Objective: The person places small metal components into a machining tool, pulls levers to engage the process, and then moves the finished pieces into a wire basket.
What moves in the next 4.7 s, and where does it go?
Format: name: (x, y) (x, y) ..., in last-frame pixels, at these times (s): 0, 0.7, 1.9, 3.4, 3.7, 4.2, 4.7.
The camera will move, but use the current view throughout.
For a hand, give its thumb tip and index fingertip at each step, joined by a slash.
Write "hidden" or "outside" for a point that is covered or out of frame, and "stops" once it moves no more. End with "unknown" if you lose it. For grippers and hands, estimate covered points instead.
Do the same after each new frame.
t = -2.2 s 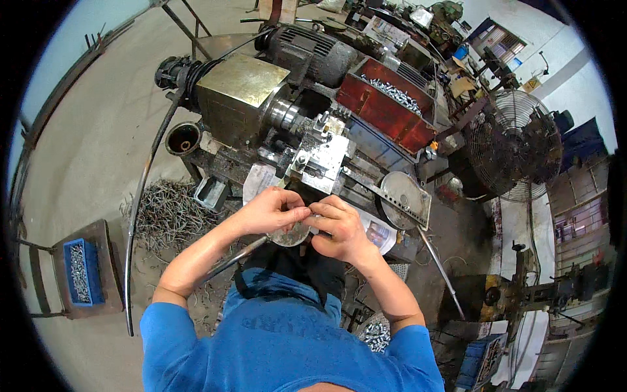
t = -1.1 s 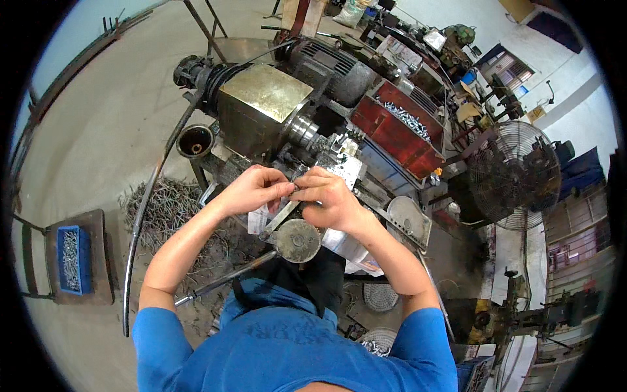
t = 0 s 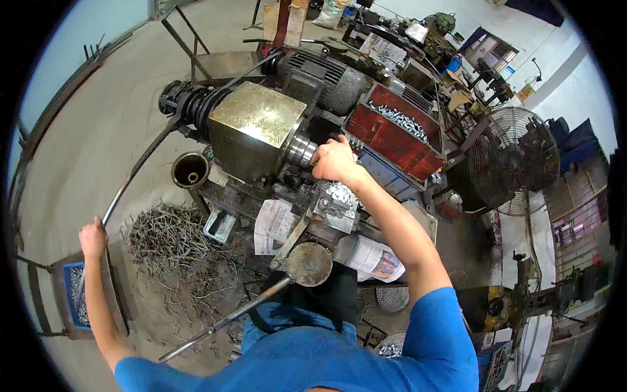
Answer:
long curved steel clamping lever: (120, 193) (124, 197) (124, 197) (124, 197) (135, 199) (148, 210) (135, 185)
straight steel feed lever: (453, 297) (453, 297) (401, 303) (451, 297) stops
small metal sleeve: (315, 157) (318, 157) (318, 157) (318, 157) (310, 154) (363, 118) hidden
left hand: (101, 231)/(99, 223) (214, 229)/(209, 221) (174, 260)/(174, 259) (180, 200)/(176, 191) (142, 220)/(128, 221) (157, 228)/(153, 231) (140, 216)/(141, 215)
right hand: (320, 170)/(318, 166) (412, 247)/(413, 233) (387, 339)/(392, 337) (347, 194)/(346, 178) (312, 173)/(312, 168) (358, 148)/(358, 132) (431, 290)/(436, 277)

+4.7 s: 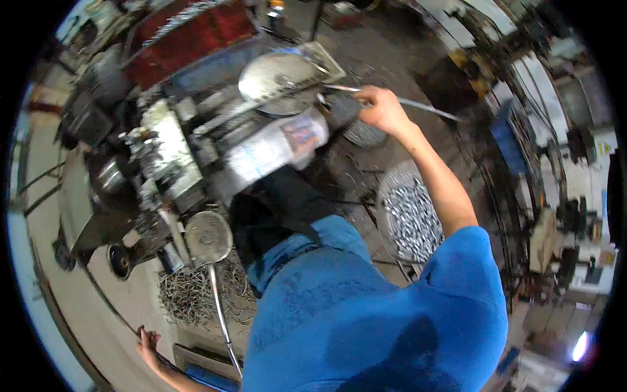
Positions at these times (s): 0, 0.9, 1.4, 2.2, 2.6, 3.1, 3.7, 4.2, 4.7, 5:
long curved steel clamping lever: (122, 319) (124, 318) (136, 352) (136, 352) (136, 352) (142, 328) (127, 343) (129, 335) stops
straight steel feed lever: (404, 101) (404, 101) (404, 101) (404, 101) hidden hidden hidden (394, 100) (390, 116) (357, 147)
small metal sleeve: hidden (385, 170) (196, 213) (182, 219) (128, 162) (133, 152) (126, 165) stops
left hand: (142, 330)/(144, 325) (141, 326)/(129, 322) (188, 216)/(216, 213) (181, 217)/(188, 223) (120, 304)/(118, 298) (167, 328)/(163, 333) (138, 348)/(132, 346) (175, 268)/(171, 266) (186, 305)/(185, 307) (206, 321)/(208, 323)
right hand: (363, 116)/(356, 98) (393, 180)/(388, 175) (235, 228)/(202, 221) (213, 229)/(189, 227) (147, 165)/(143, 160) (143, 154)/(138, 152) (146, 156)/(132, 153) (350, 107)/(343, 93) (405, 132)/(408, 125) (380, 191)/(385, 180)

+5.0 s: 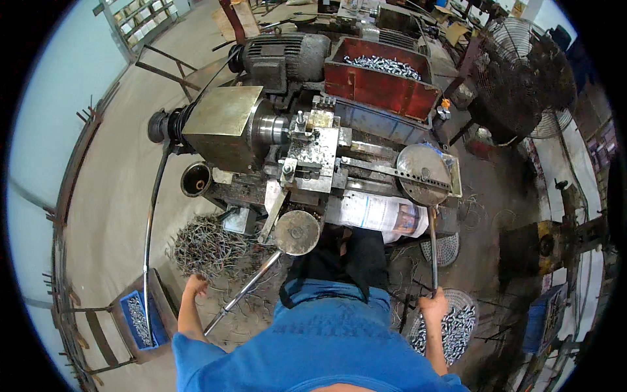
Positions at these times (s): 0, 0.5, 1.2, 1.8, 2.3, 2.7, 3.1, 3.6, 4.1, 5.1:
long curved steel clamping lever: (150, 223) (150, 223) (150, 223) (150, 223) (165, 228) (167, 228) (167, 213) (157, 212) (158, 210) (169, 227)
straight steel feed lever: (434, 257) (446, 254) (484, 245) stops
small metal sleeve: hidden hidden hidden hidden hidden hidden hidden hidden (443, 315) (297, 214)
left hand: (206, 279)/(206, 282) (216, 236)/(214, 234) (238, 221)/(231, 224) (201, 223)/(197, 217) (174, 246)/(164, 254) (178, 248)/(169, 252) (177, 228)/(177, 231) (165, 223)/(167, 223) (165, 223)/(166, 224) (301, 212)/(313, 214)
right hand: (426, 299)/(435, 294) (446, 289)/(456, 282) (442, 254)/(448, 240) (327, 163)/(322, 142) (290, 145)/(290, 140) (322, 105)/(316, 71) (395, 195)/(389, 172) (439, 328)/(442, 325) (439, 326)/(440, 321) (325, 262)/(324, 250)

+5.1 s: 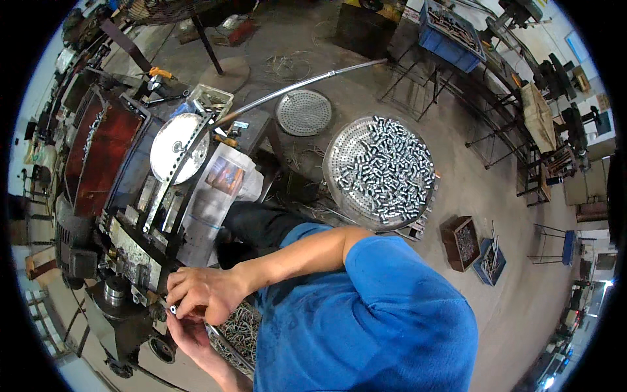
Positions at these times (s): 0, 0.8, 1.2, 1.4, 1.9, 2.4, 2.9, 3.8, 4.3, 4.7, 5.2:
long curved steel clamping lever: (171, 385) (171, 385) (171, 385) outside (203, 391) outside outside stops
straight steel feed lever: (304, 83) (304, 83) (304, 83) (304, 83) (304, 83) (304, 83) (304, 83) (282, 163) (292, 137) (290, 86) (290, 86)
small metal sleeve: (173, 309) (198, 309) (115, 276) (120, 265) (120, 265) (117, 267) (121, 272) stops
left hand: (166, 313)/(172, 298) (190, 319)/(198, 320) outside outside (231, 391)/outside outside (209, 328)/(204, 330) (247, 361)/(247, 361) (227, 352)/(225, 351) (202, 329)/(199, 335) (209, 327)/(205, 333)
right hand: (204, 320)/(191, 318) (212, 318)/(199, 320) (133, 287)/(126, 284) (129, 271)/(125, 270) (128, 271)/(124, 272) (127, 272)/(122, 273) (193, 164)/(178, 160) (325, 190)/(328, 180) (333, 149)/(334, 137) (285, 126)/(274, 106) (248, 159)/(235, 150)

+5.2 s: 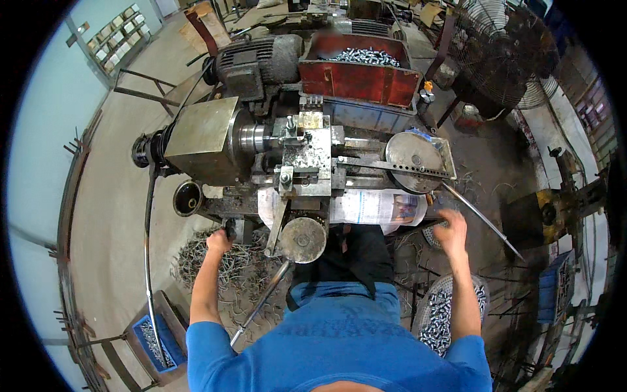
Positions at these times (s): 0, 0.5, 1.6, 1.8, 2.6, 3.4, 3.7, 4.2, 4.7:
long curved steel clamping lever: (147, 240) (147, 240) (156, 243) (153, 240) (156, 246) (161, 268) (161, 268) (168, 259) (149, 256)
small metal sleeve: hidden hidden hidden hidden (447, 275) (303, 231) (276, 159) (276, 135) (273, 137)
left hand: (233, 238)/(223, 235) (142, 244)/(140, 246) (170, 260)/(171, 263) (168, 251)/(169, 252) (166, 258)/(157, 252) (302, 231)/(300, 232) (218, 225)/(215, 215) (186, 282)/(176, 283) (153, 285)/(148, 282)
right hand: (438, 227)/(440, 213) (283, 152)/(282, 145) (402, 222)/(400, 197) (461, 285)/(468, 276) (439, 290)/(443, 276) (324, 250)/(303, 235) (304, 185)/(288, 168) (289, 153)/(288, 144) (281, 150)/(283, 143)

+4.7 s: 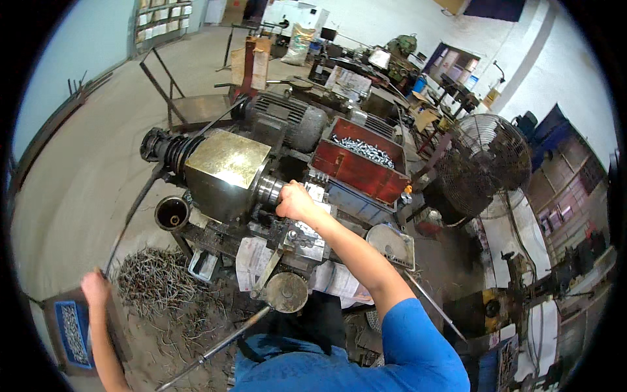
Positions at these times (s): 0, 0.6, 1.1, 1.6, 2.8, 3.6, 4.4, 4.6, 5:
long curved steel clamping lever: (116, 247) (121, 234) (121, 234) (121, 234) (121, 234) (121, 234) (151, 245) (145, 254) (143, 252)
straight steel feed lever: (438, 307) (438, 307) (439, 309) (408, 318) (433, 310) stops
small metal sleeve: (282, 195) (287, 195) (287, 195) (287, 195) (287, 195) (287, 195) (286, 196) (303, 199) hidden
left hand: (105, 277)/(100, 272) (164, 263)/(157, 257) (183, 262)/(179, 255) (166, 298)/(162, 296) (197, 262)/(188, 263) (164, 247)/(162, 246) (158, 278)/(145, 282) (154, 283)/(140, 285) (149, 277)/(135, 276)
right hand: (284, 208)/(287, 203) (346, 249)/(342, 233) (417, 299)/(422, 285) (406, 341)/(414, 338) (392, 327)/(399, 314) (335, 241)/(330, 224) (291, 208)/(292, 200) (306, 205)/(309, 199) (355, 199)/(354, 175)

